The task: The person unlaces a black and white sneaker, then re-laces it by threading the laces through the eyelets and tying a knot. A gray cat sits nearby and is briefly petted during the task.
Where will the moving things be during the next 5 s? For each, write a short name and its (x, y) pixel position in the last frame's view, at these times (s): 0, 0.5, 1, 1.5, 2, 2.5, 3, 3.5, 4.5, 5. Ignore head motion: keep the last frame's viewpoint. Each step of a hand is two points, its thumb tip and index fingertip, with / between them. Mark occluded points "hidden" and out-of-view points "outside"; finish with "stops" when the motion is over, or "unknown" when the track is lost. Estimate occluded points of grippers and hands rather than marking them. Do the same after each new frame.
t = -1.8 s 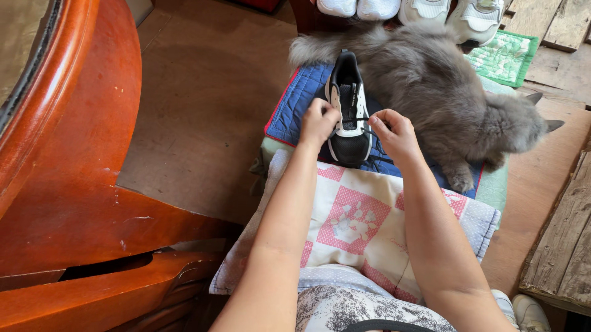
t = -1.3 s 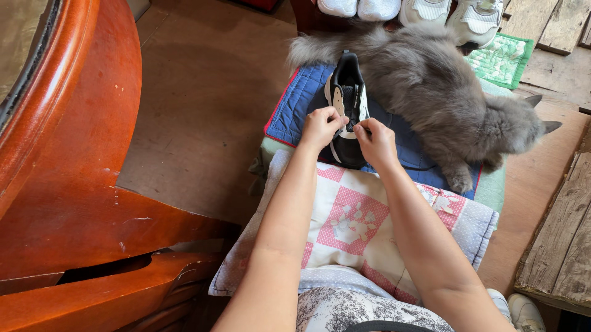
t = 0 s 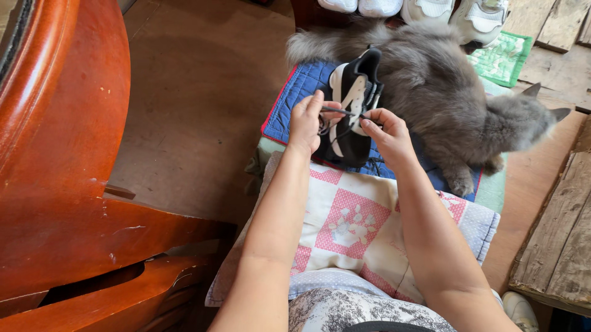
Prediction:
black and white sneaker: (354, 108) (343, 108) (340, 108) (340, 107) (341, 108) (340, 109) (338, 106) (337, 106) (335, 96) (334, 98)
black shoelace: (348, 113) (353, 119) (344, 119) (343, 118) (345, 117) (340, 122) (338, 124) (327, 120) (319, 110) (326, 115)
left hand: (316, 94)/(326, 104) (339, 115)/(324, 122) (315, 97)/(316, 108) (329, 113)/(325, 114) (327, 114)/(323, 114) (315, 103)/(313, 108) (311, 104)/(308, 107) (320, 106)/(312, 109) (293, 98)/(273, 100) (331, 112)/(325, 111)
right hand: (365, 121)/(363, 121) (356, 126)/(354, 117) (351, 128)/(353, 114) (356, 124)/(357, 120) (353, 126)/(359, 117) (352, 127)/(354, 121) (350, 132)/(350, 123) (352, 133)/(343, 120) (368, 129)/(367, 107) (349, 128)/(348, 120)

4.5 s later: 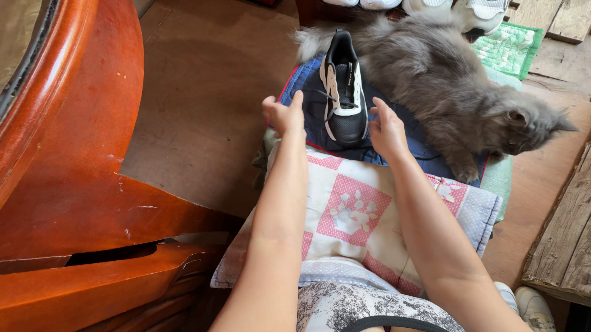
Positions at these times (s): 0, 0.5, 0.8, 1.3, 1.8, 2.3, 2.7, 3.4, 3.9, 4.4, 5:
black shoelace: (327, 103) (334, 108) (345, 108) (364, 108) (373, 110) (380, 105) (383, 105) (384, 104) (382, 106) (378, 112) (377, 108)
left hand: (302, 92)/(283, 94) (339, 104)/(333, 103) (335, 105)/(337, 100) (357, 115)/(354, 113) (362, 107)/(360, 108) (370, 102)/(367, 102) (377, 103)/(374, 103) (381, 103)/(375, 101) (375, 104)/(369, 107) (361, 108)/(366, 109) (369, 104)/(365, 106)
right hand: (375, 122)/(375, 99) (357, 120)/(356, 112) (355, 118)/(354, 110) (377, 109)/(375, 106) (384, 114)/(383, 111) (382, 112)/(386, 95) (393, 105)/(390, 102) (386, 106)/(388, 102) (396, 106)/(392, 106) (401, 108)/(395, 107) (387, 112)/(383, 109)

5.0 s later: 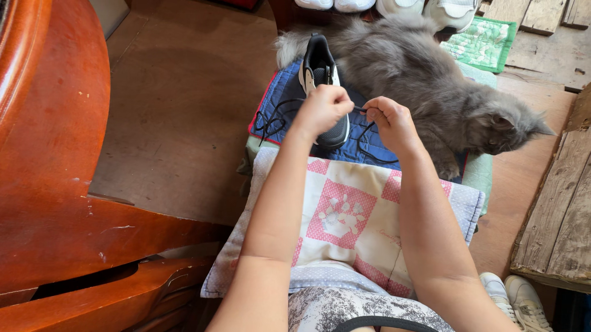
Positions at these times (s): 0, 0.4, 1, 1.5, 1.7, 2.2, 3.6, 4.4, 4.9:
black and white sneaker: (323, 91) (323, 91) (323, 91) (323, 91) (323, 91) (323, 91) (323, 91) (342, 88) (334, 88)
black shoelace: (359, 108) (336, 99) (356, 112) (354, 95) (354, 88) (345, 92) (347, 101) (296, 121) (292, 119)
left hand: (350, 104)/(347, 106) (307, 88)/(303, 91) (354, 106)/(351, 106) (351, 96)/(349, 96) (342, 86)/(342, 86) (321, 89)/(318, 90) (336, 100)/(336, 96) (348, 100)/(348, 100) (348, 100)/(347, 104)
right hand: (369, 111)/(366, 109) (370, 110)/(369, 108) (361, 117)/(360, 113) (361, 96)/(361, 94) (368, 90)/(367, 89) (369, 85)/(370, 89) (359, 101)/(359, 103) (360, 99)/(361, 98) (361, 104)/(359, 99)

